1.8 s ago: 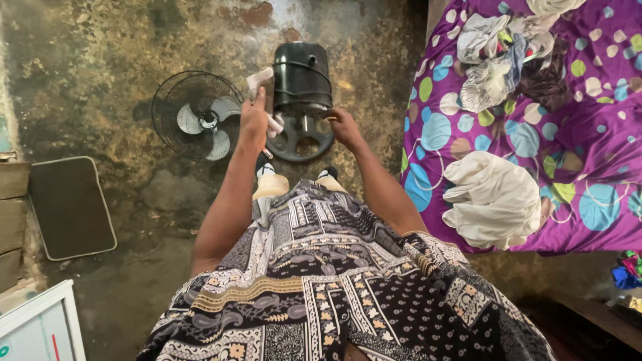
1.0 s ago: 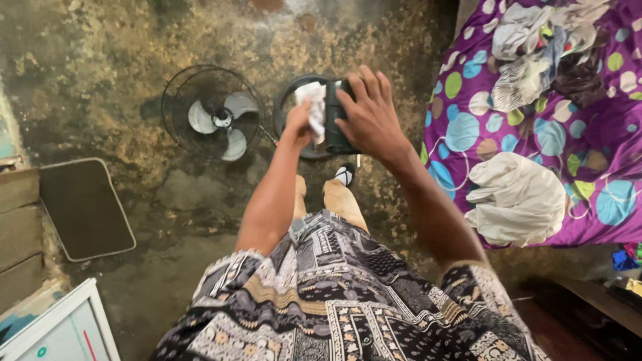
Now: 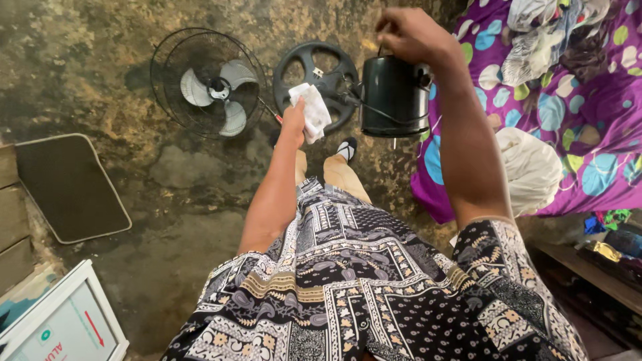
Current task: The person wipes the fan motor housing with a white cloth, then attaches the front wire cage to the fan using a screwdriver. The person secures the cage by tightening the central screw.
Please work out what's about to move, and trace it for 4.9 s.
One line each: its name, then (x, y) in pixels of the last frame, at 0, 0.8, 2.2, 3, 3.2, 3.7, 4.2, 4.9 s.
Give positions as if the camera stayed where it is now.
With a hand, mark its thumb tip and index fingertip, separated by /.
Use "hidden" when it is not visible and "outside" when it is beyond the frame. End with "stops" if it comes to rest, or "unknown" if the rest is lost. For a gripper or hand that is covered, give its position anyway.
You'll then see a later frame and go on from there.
white cloth: (311, 109) (328, 107) (339, 102) (337, 110) (334, 116) (334, 128) (294, 142) (303, 104)
black power cord with white plug: (382, 42) (383, 76) (366, 21) (353, 93) (355, 100) (352, 111) (379, 60) (341, 26)
left hand: (301, 99)/(311, 101) (335, 99)/(330, 98) (342, 99)/(341, 93) (345, 111)/(340, 94) (339, 110)/(338, 101) (338, 117)/(339, 106) (294, 136)/(295, 130) (301, 90)/(302, 89)
right hand: (380, 40)/(379, 32) (378, 97)/(372, 98) outside (351, 99)/(337, 91) (356, 101)/(345, 89) (383, 112)/(378, 106) (405, 123)/(400, 115) (351, 47)/(349, 47)

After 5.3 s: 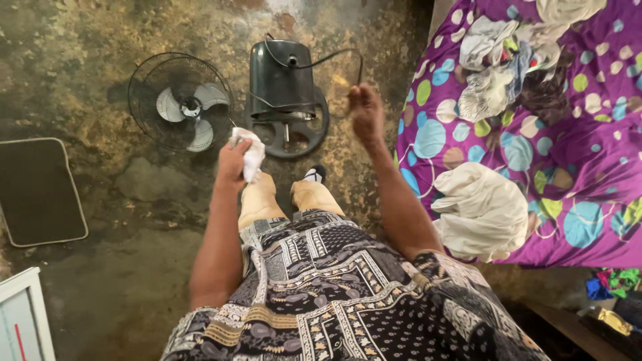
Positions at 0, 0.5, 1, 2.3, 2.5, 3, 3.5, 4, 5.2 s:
white cloth: (250, 152) (236, 120) (215, 108) (225, 108) (228, 111) (238, 107) (250, 89) (265, 65) (284, 65)
black fan motor housing on stand: (282, 80) (282, 80) (282, 80) (282, 80) (282, 80) (282, 80) (282, 80) (282, 80) (256, 62)
black power cord with white plug: (355, 54) (365, 91) (369, 130) (333, 3) outside (383, 7) (356, 131) (349, 124) (309, 149)
left hand: (248, 140)/(251, 135) (231, 106)/(230, 100) (217, 102)/(213, 83) (227, 83)/(221, 83) (222, 91)/(220, 89) (229, 101)/(224, 83) (239, 93)/(232, 64) (250, 73)/(250, 55) (250, 41)/(255, 33)
right hand: (353, 87)/(349, 97) outside (391, 97)/(396, 106) unknown

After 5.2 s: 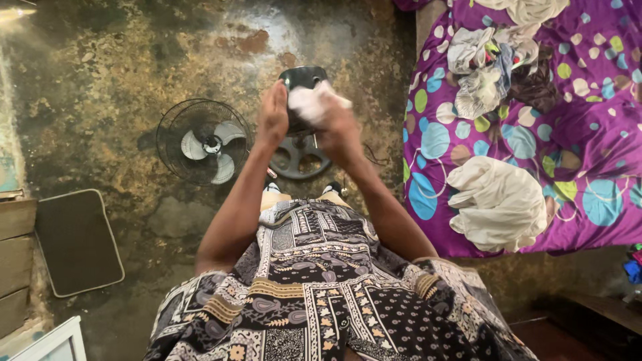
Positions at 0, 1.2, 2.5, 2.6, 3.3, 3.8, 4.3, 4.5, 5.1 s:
white cloth: (315, 102) (313, 107) (316, 103) (316, 102) (360, 101) (310, 74) (334, 99) (347, 118) (341, 128)
left hand: (283, 88)/(285, 82) (279, 84)/(278, 80) (290, 98)/(276, 80) (290, 97)/(275, 80) (294, 94)/(278, 80) (291, 96)/(275, 81) (292, 97)/(273, 84) (287, 97)/(271, 84) (335, 133)/(329, 109)
right hand: (324, 123)/(325, 101) (316, 101)/(322, 94) (326, 87)/(317, 90) (327, 86)/(326, 87) (362, 98)/(370, 93) (320, 96)/(319, 76) (335, 114)/(329, 115) (356, 123)/(349, 116) (353, 129)/(353, 112)

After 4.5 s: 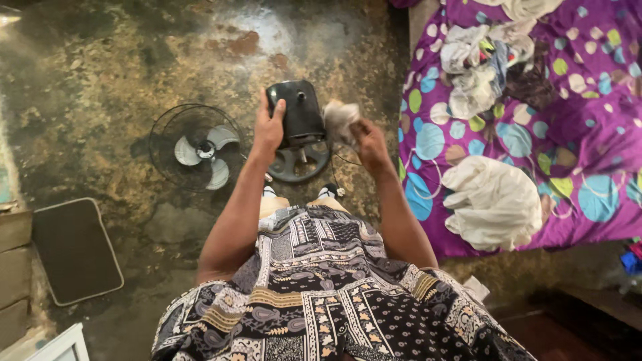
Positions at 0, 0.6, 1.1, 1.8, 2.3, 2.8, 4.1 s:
white cloth: (341, 122) (334, 135) (280, 142) (304, 74) (321, 80) (293, 64) (261, 130)
black fan motor housing on stand: (296, 112) (285, 110) (285, 110) (297, 98) (291, 92) (287, 88) (280, 106)
left hand: (279, 103)/(263, 90) (327, 141)/(321, 116) (259, 119)/(274, 116) (304, 81)/(308, 74) (313, 79)/(313, 91) (289, 68)/(289, 81) (263, 125)/(274, 133)
right hand: (350, 126)/(343, 119) (346, 135)/(345, 118) (310, 137)/(319, 119) (297, 121)/(328, 97) (295, 114)/(328, 96) (288, 111)/(322, 89) (284, 117)/(316, 95)

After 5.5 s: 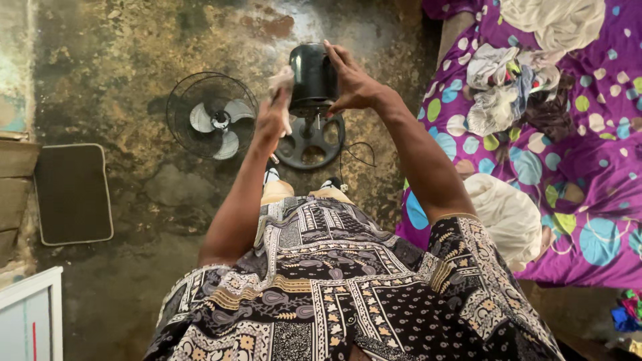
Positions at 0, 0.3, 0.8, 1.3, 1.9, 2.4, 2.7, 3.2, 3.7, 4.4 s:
white cloth: (282, 90) (297, 89) (294, 107) (297, 109) (296, 129) (278, 121) (271, 142) (324, 129) (299, 125) (324, 127)
black fan motor housing on stand: (313, 76) (315, 79) (314, 87) (309, 86) (303, 85) (301, 84) (298, 85) (289, 83) stops
left hand: (282, 91)/(289, 98) (299, 98)/(295, 74) (297, 114)/(294, 93) (288, 121)/(291, 93) (274, 119)/(286, 113) (254, 111)/(264, 106) (265, 134)/(272, 130) (311, 125)/(313, 119) (285, 121)/(291, 116) (312, 124)/(320, 123)
right hand: (330, 121)/(326, 41) (330, 123)/(326, 46) (329, 124)/(324, 56) (323, 125)/(322, 56) (315, 124)/(314, 59) (314, 122)/(314, 56) (311, 124)/(311, 57) (302, 121)/(301, 54) (302, 110)/(299, 54) (306, 109)/(302, 54)

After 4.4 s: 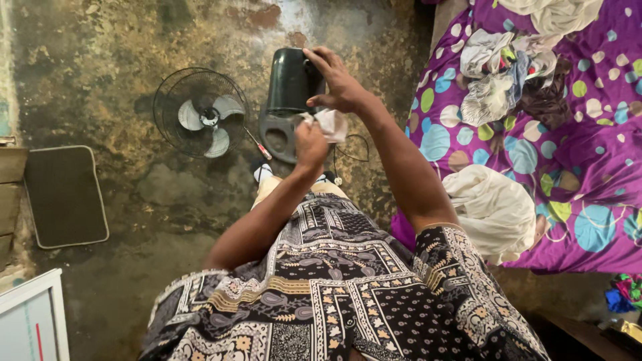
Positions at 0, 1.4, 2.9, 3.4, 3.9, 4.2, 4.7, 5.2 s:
white cloth: (329, 124) (292, 125) (331, 70) (307, 98) (305, 77) (305, 70) (305, 58) (328, 70)
black fan motor housing on stand: (294, 81) (298, 82) (333, 99) (325, 86) (315, 81) (309, 68) (308, 74) (308, 89)
left hand: (317, 122)/(324, 121) (301, 137)/(300, 129) (334, 81)/(325, 57) (304, 101)/(304, 90) (301, 69)/(317, 74) (307, 96)/(316, 92) (293, 53)/(308, 60) (327, 64)/(338, 75)
right hand: (311, 107)/(307, 50) (311, 109)/(308, 51) (342, 84)/(349, 69) (324, 91)/(346, 58) (314, 97)/(333, 59) (306, 88)/(327, 49) (305, 92)/(325, 51) (304, 100)/(338, 52)

